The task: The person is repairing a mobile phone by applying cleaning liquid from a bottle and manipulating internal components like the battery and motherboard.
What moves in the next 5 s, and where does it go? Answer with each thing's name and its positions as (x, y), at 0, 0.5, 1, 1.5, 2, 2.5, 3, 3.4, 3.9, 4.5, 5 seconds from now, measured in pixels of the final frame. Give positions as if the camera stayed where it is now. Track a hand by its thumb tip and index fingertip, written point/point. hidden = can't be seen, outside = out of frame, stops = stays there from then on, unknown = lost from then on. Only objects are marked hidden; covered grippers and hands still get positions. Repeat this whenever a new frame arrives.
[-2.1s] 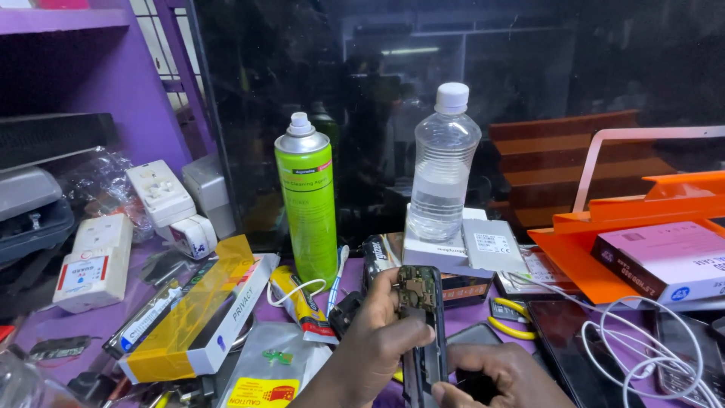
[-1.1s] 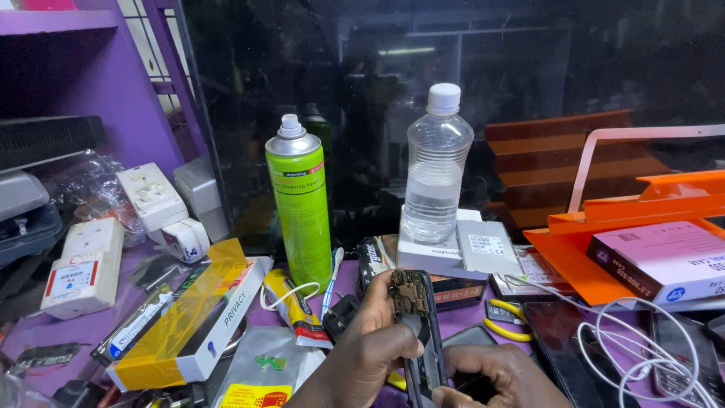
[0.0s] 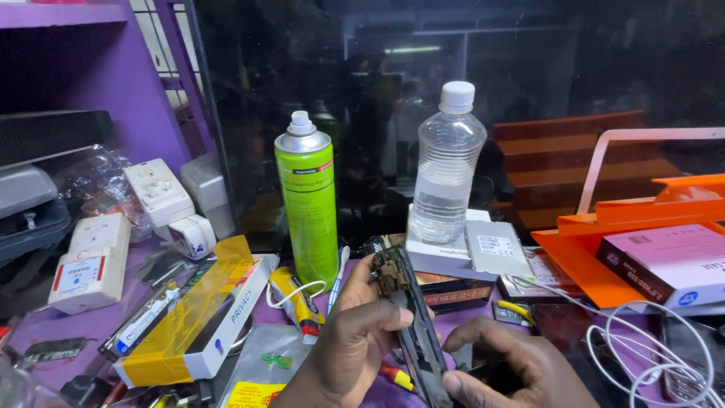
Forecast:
opened smartphone with exposed circuit board and battery: (413, 326) (411, 323) (400, 313) (401, 316) (387, 308) (392, 317) (390, 320) (382, 327) (377, 327) (390, 339) (397, 341)
thin black card: (493, 374) (492, 371) (477, 357) (461, 359) (456, 308) (449, 320) (439, 305) (432, 320) (434, 323) (440, 327) (442, 322)
left hand: (403, 315)/(412, 258) (404, 310)/(405, 259) (411, 304)/(391, 248) (434, 309)/(389, 252) (400, 284)/(369, 249) (410, 295)/(378, 258) (390, 272)/(404, 283) (349, 254)/(418, 298) (331, 242)/(411, 262) (362, 261)/(430, 291) (369, 262)/(436, 294)
right hand: (445, 376)/(447, 356) (444, 374)/(447, 357) (486, 336)/(471, 323) (463, 343)/(474, 294) (469, 315)/(479, 307) (428, 328)/(428, 324) (439, 329)/(429, 310) (418, 345)/(445, 346) (430, 339)/(416, 341) (423, 336)/(410, 329) (427, 334)/(424, 340)

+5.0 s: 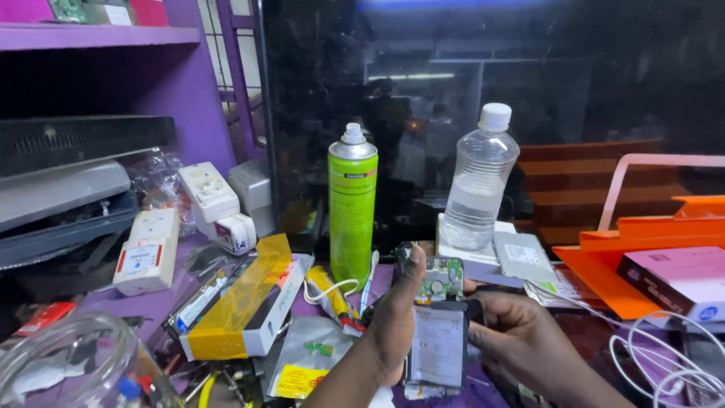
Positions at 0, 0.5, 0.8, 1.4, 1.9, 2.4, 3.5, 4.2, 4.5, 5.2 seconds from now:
opened smartphone with exposed circuit board and battery: (437, 324) (430, 325) (432, 330) (429, 319) (427, 331) (431, 338) (431, 345) (432, 345) (437, 346) (432, 341)
thin black card: (473, 315) (473, 333) (470, 331) (475, 320) (471, 337) (471, 345) (471, 356) (471, 344) (475, 359) (474, 337)
left hand: (415, 251)/(472, 285) (400, 247)/(462, 283) (401, 247)/(463, 283) (390, 243)/(454, 276) (403, 255)/(464, 285) (412, 263)/(463, 301) (413, 267)/(464, 313) (408, 261)/(465, 307) (411, 262)/(472, 308) (405, 260)/(462, 302)
right hand: (460, 325)/(456, 331) (460, 326)/(457, 318) (450, 334)/(444, 330) (461, 304)/(470, 304) (463, 335)/(440, 297) (453, 340)/(433, 319) (448, 353)/(438, 353) (450, 334)/(439, 339) (447, 365)/(438, 373) (447, 330)/(438, 339)

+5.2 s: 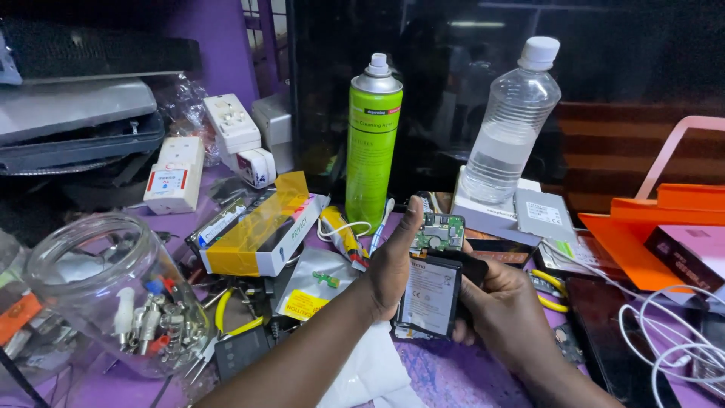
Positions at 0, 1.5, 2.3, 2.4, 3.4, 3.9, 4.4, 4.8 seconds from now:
opened smartphone with exposed circuit board and battery: (431, 278) (425, 267) (423, 269) (424, 271) (434, 270) (445, 268) (449, 277) (452, 279)
thin black card: (472, 278) (468, 280) (494, 285) (494, 286) (478, 306) (489, 315) stops
left hand: (413, 198)/(466, 246) (399, 189)/(461, 236) (373, 177)/(462, 237) (374, 177)/(463, 243) (397, 181)/(481, 246) (417, 191)/(476, 210) (428, 196)/(482, 211) (440, 203)/(475, 201)
right hand: (448, 272)/(438, 280) (454, 284)/(442, 278) (485, 279)/(478, 288) (484, 281)/(474, 288) (474, 274)/(475, 282) (473, 258)/(466, 227) (478, 259)/(466, 247) (472, 256)/(471, 250)

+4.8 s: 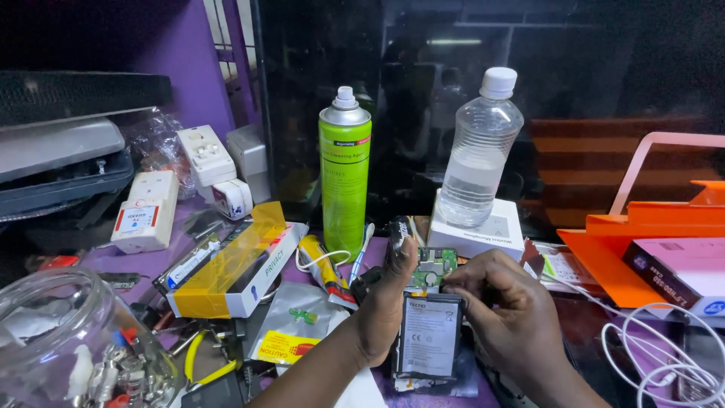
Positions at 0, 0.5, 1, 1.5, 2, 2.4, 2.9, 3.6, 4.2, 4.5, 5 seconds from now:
opened smartphone with exposed circuit board and battery: (429, 316) (427, 315) (421, 307) (379, 267) (383, 272) (397, 274) (410, 257) (421, 277) (411, 264) stops
left hand: (411, 240)/(450, 231) (409, 246)/(432, 229) (397, 235)/(447, 244) (312, 198)/(393, 219) (314, 198)/(402, 222) (362, 209)/(377, 203) (425, 261)/(413, 230) (423, 278)/(425, 236) (428, 266)/(387, 235) (435, 272)/(379, 234) (437, 269)/(377, 229)
right hand: (449, 290)/(447, 284) (451, 293)/(450, 294) (455, 299)/(449, 300) (426, 360)/(440, 368) (448, 305)/(465, 327) (430, 313)/(426, 324) (434, 302)/(433, 300) (439, 311)/(415, 278) (433, 317)/(424, 295) (435, 313)/(427, 305) (434, 312)/(423, 291)

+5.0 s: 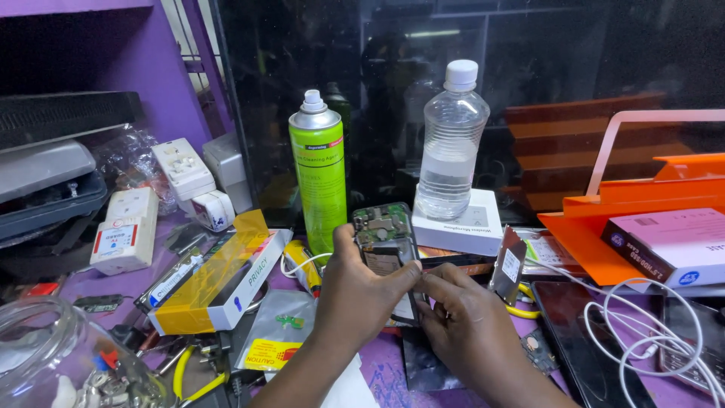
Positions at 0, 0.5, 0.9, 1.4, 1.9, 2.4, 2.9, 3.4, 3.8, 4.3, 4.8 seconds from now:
opened smartphone with exposed circuit board and battery: (390, 263) (389, 266) (394, 268) (398, 267) (405, 262) (393, 259) (386, 256) (388, 261) (387, 260) (387, 255) (395, 251)
left hand: (416, 263)/(357, 228) (416, 266)/(356, 230) (397, 270)/(382, 242) (395, 278)/(359, 222) (403, 276)/(397, 240) (413, 257)/(349, 223) (409, 251)/(349, 224) (412, 256)/(370, 232) (410, 260)/(368, 234) (409, 252)/(373, 230) (406, 263)/(371, 202)
right hand: (418, 306)/(406, 286) (418, 305)/(407, 295) (420, 311)/(414, 256) (422, 306)/(418, 250) (431, 297)/(426, 241) (440, 298)/(413, 280) (435, 298)/(412, 282) (439, 311)/(412, 283) (442, 316)/(409, 290) (442, 311)/(419, 283) (431, 300)/(428, 292)

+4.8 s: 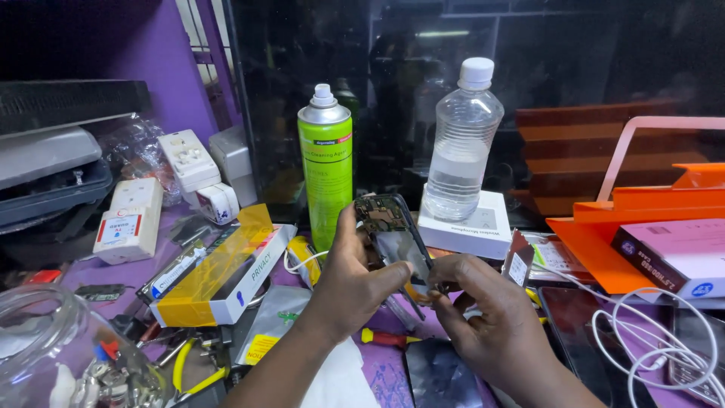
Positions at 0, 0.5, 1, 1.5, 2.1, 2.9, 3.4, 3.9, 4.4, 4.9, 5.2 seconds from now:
opened smartphone with exposed circuit board and battery: (399, 249) (407, 244) (411, 252) (417, 255) (417, 255) (417, 254) (416, 255) (405, 252) (395, 270) (389, 269) (384, 263)
left hand: (410, 261)/(376, 199) (438, 269)/(384, 219) (434, 276)/(401, 228) (437, 286)/(412, 223) (443, 289)/(417, 227) (442, 286)/(419, 229) (430, 272)/(431, 238) (410, 251)/(394, 223) (406, 246)/(375, 236) (404, 249)/(372, 237) (387, 231)/(366, 217)
right hand: (434, 300)/(432, 292) (440, 273)/(427, 268) (436, 284)/(433, 268) (438, 280)/(434, 263) (440, 281)/(436, 278) (449, 297)/(438, 280) (446, 286)/(433, 275) (443, 294)/(450, 271) (436, 312)/(418, 295) (433, 312)/(419, 298) (505, 247)/(515, 242)

